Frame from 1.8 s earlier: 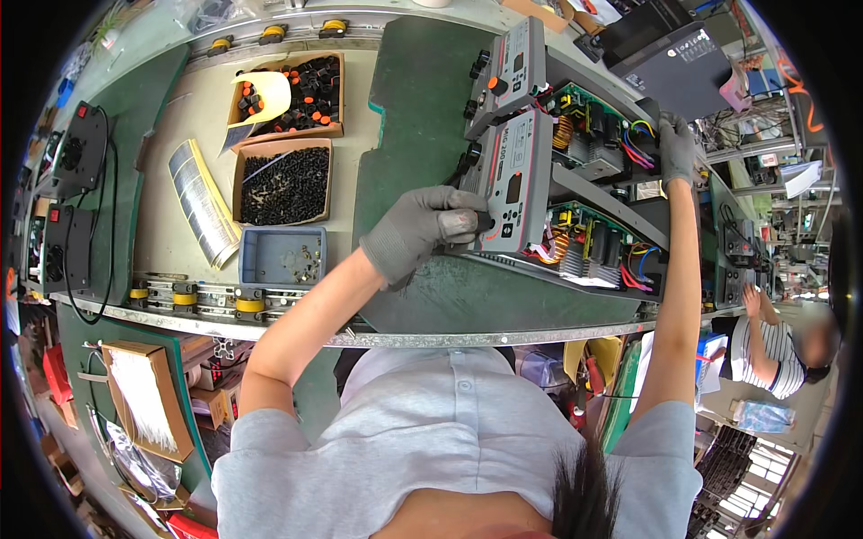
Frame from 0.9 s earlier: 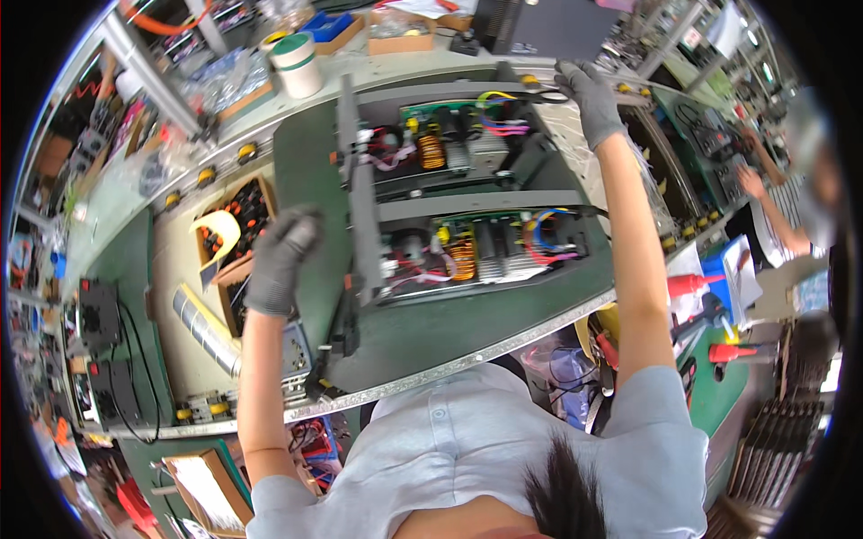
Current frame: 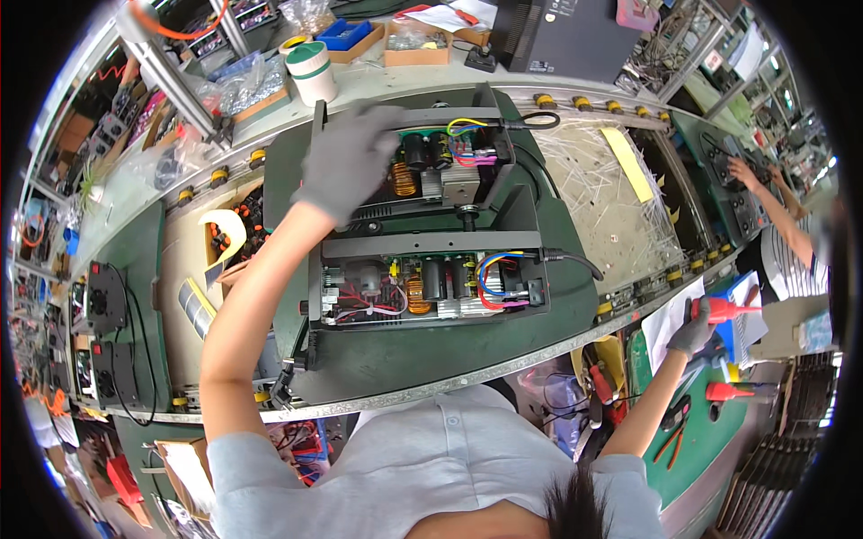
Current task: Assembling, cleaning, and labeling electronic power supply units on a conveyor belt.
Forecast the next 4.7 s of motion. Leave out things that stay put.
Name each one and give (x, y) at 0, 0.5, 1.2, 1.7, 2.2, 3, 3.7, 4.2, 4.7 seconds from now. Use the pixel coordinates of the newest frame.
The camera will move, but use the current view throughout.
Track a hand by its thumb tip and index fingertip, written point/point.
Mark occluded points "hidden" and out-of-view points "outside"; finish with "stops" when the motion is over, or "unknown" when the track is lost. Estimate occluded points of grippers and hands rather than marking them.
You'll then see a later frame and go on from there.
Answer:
grey power supply unit with orange knob: (418, 162) (418, 162) (418, 162) (418, 162) (422, 157) (414, 159) (411, 151) (411, 135) (416, 140)
red glue squeeze bottle: (720, 311) (597, 123) (479, 92) (473, 90) (403, 93) (343, 134) (348, 99) (388, 133) (377, 133)
left hand: (390, 137)/(400, 116) (461, 193)/(468, 158) (473, 185)/(474, 158) (468, 190)/(471, 160) (325, 187)/(311, 149) (328, 184)/(313, 144) (323, 142)/(313, 116) (324, 113)/(317, 99) (324, 119)/(316, 102)
right hand: (702, 298)/(714, 297) (614, 117)/(640, 77) (466, 83)/(467, 52) (462, 82)/(466, 51) (385, 80)/(392, 45) (334, 140)/(321, 116) (334, 99)/(327, 78) (384, 135)/(377, 108) (372, 138)/(364, 112)

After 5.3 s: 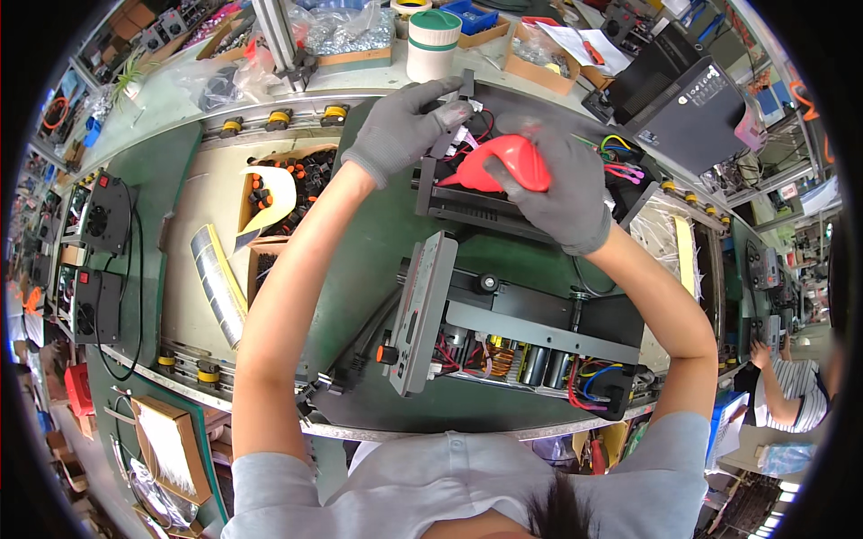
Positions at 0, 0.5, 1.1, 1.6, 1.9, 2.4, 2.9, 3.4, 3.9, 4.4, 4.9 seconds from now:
grey power supply unit with orange knob: (519, 172) (520, 172) (517, 167) (519, 169) (520, 169) (519, 172) (522, 180) (524, 184) (530, 191) (544, 191) (540, 191)
red glue squeeze bottle: (502, 166) (528, 152) (538, 137) (559, 133) (545, 138) (558, 133) (572, 123) (572, 114) (593, 202) (508, 215) (504, 218)
left hand: (468, 112)/(460, 79) (464, 97)/(456, 81) (463, 97)/(457, 82) (467, 102)/(458, 86) (459, 104)/(455, 86) (462, 107)/(457, 92) (452, 129)/(451, 103) (450, 143)/(450, 110) (451, 177)/(445, 124) (452, 191)/(439, 137) (448, 197)/(438, 142)
right hand: (494, 163)/(514, 124) (517, 153)/(535, 119) (521, 136)/(566, 104) (554, 127)/(585, 93) (538, 135)/(565, 102) (546, 130)/(577, 96) (561, 116)/(596, 85) (565, 103)/(593, 77) (590, 210)/(619, 175) (518, 240)/(514, 204) (516, 239)/(508, 209)

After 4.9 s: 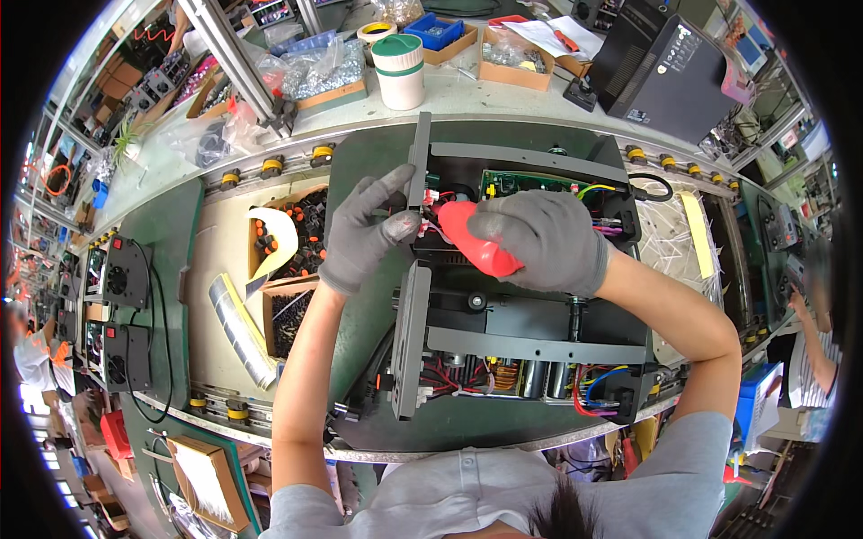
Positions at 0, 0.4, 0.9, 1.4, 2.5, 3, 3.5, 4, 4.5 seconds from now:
grey power supply unit with orange knob: (515, 358) (515, 358) (515, 358) (515, 358) (515, 358) (515, 358) (492, 343) (527, 332) (527, 334)
red glue squeeze bottle: (477, 236) (486, 230) (746, 369) (673, 419) (469, 417) (451, 389) (455, 399) (588, 480) (547, 430)
left hand: (422, 225)/(408, 171) (420, 233)/(407, 180) (571, 424)/(594, 400) (582, 405)/(583, 387) (399, 429)/(393, 418) (402, 394)/(397, 386) (405, 400)/(387, 350) (441, 395)/(406, 356) (463, 412)/(417, 365)
right hand: (497, 253)/(474, 228) (493, 248)/(481, 205) (783, 384)/(797, 328) (675, 413)/(719, 392) (471, 408)/(437, 400) (448, 385)/(420, 369) (451, 393)/(429, 377) (590, 487)/(624, 488) (545, 418)/(556, 427)

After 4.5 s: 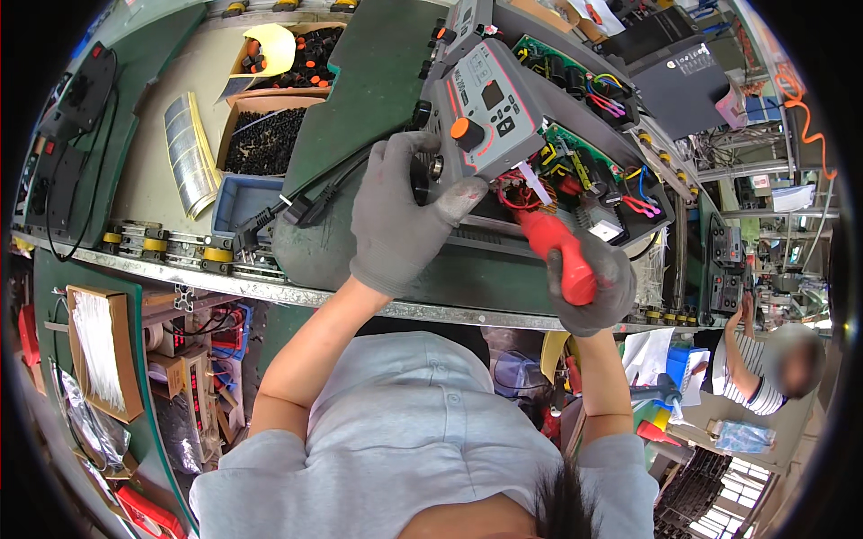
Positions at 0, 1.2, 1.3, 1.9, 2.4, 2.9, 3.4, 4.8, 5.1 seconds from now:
grey power supply unit with orange knob: (539, 162) (530, 174) (534, 176) (534, 176) (533, 177) (535, 177) (535, 180) (523, 204) (524, 207)
red glue squeeze bottle: (560, 253) (563, 284) (543, 272) (600, 281) (576, 265) (620, 262) (608, 261) (575, 249) (641, 299)
left hand: (491, 190)/(433, 146) (427, 171)/(407, 144) (423, 169)/(406, 144) (420, 168)/(408, 147) (411, 168)/(402, 150) (417, 171)/(403, 150) (413, 174)/(401, 150) (414, 240)/(379, 176) (411, 248)/(384, 177)
right hand: (550, 249)/(581, 237) (537, 293)/(565, 282) (512, 275)/(549, 264) (547, 281)/(601, 267) (533, 263)/(589, 257) (568, 258)/(617, 258) (558, 262)/(618, 258) (541, 251)/(589, 238) (621, 314)/(637, 303)

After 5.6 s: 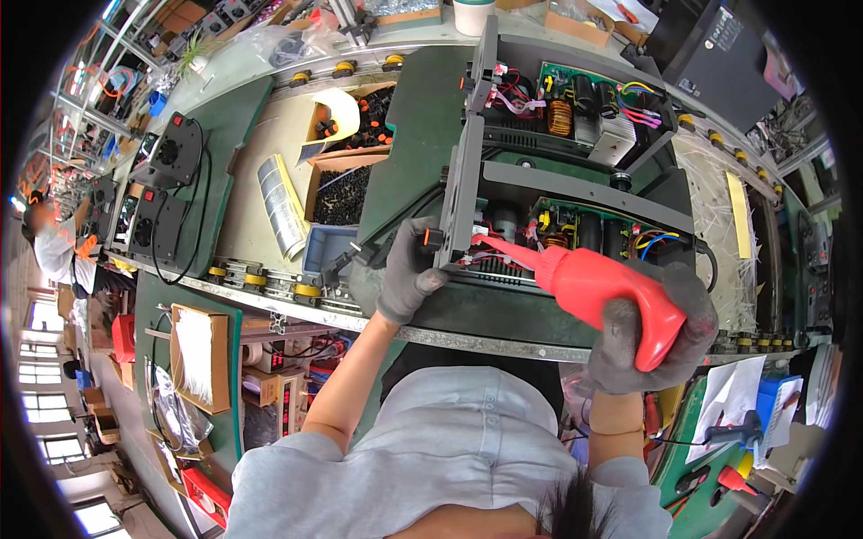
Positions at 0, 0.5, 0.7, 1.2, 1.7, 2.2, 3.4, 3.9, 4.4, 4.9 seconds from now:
grey power supply unit with orange knob: (566, 108) (566, 108) (566, 108) (566, 108) (566, 108) (566, 108) (566, 108) (604, 112) (782, 204) (782, 204)
grey power supply unit with orange knob: (564, 226) (563, 224) (560, 228) (513, 221) (513, 221) (513, 221) (521, 219) (592, 253) (680, 255) (680, 255)
red glue squeeze bottle: (607, 294) (600, 271) (626, 283) (753, 378) (751, 393) stops
green conveyor pallet: (526, 199) (526, 199) (526, 199) (526, 199) (526, 199) (526, 199) (526, 199) (529, 212) (608, 174) (608, 174)
curled yellow-backed label sheet: (334, 117) (334, 117) (334, 117) (334, 117) (334, 117) (334, 117) (334, 117) (334, 117) (334, 117) (312, 110)
black power cord with plug: (361, 251) (361, 251) (361, 251) (361, 251) (335, 228) (349, 62) (540, 158) hidden hidden hidden
left hand: (450, 282)/(437, 223) (446, 280)/(436, 225) (447, 278)/(432, 225) (349, 236)/(347, 211) (333, 239)/(327, 221) (315, 53)/(316, 46) (416, 139)/(404, 109) (581, 173)/(536, 119) (248, 190)/(224, 172) (230, 208)/(218, 204)
right hand: (597, 297)/(648, 279) (585, 279)/(639, 253) (646, 285)/(689, 247) (748, 405)/(754, 383) (750, 381)/(757, 387) (741, 373)/(749, 401) (613, 241)/(603, 226) (737, 337)/(738, 324) (515, 242)/(514, 232) (323, 153)/(297, 124)

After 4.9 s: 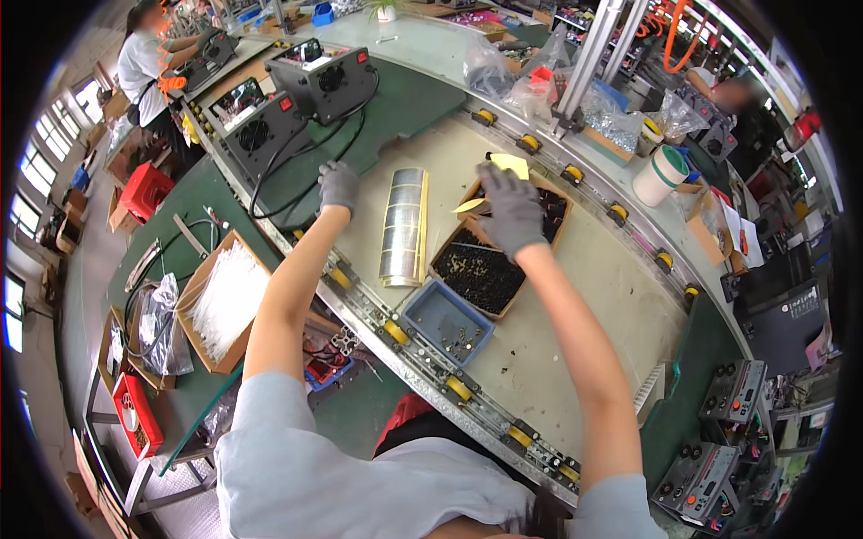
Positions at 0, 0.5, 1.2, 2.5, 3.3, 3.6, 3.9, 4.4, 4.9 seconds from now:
green conveyor pallet: (344, 128) (395, 178) (420, 194) (507, 318) (644, 388) (619, 377) (618, 369) stops
dark open-top power supply unit: (326, 78) (374, 99) (419, 117) (598, 240) (698, 366) (688, 349) (688, 346) (670, 342) (659, 338)
dark open-top power supply unit: (259, 128) (299, 157) (331, 180) (526, 355) (646, 468) (635, 459) (630, 452) stops
curled yellow-backed label sheet: (502, 172) (496, 224) (496, 224) hidden (503, 239) (493, 256) stops
left hand: (344, 179)/(335, 164) (402, 244)/(404, 224) (415, 239)/(403, 218) (475, 482)/(494, 473) (480, 247)/(478, 219) (612, 320)/(633, 293) (665, 360)/(691, 335) (690, 299)/(694, 284) (663, 294)/(660, 289)
right hand: (487, 219)/(487, 176) (570, 251)/(588, 246) (664, 431)/(682, 415) (650, 401)/(642, 392) (703, 482)/(704, 471) (690, 472)/(701, 456) (684, 465)/(692, 453) (723, 448)/(732, 442) (692, 364)/(685, 347)

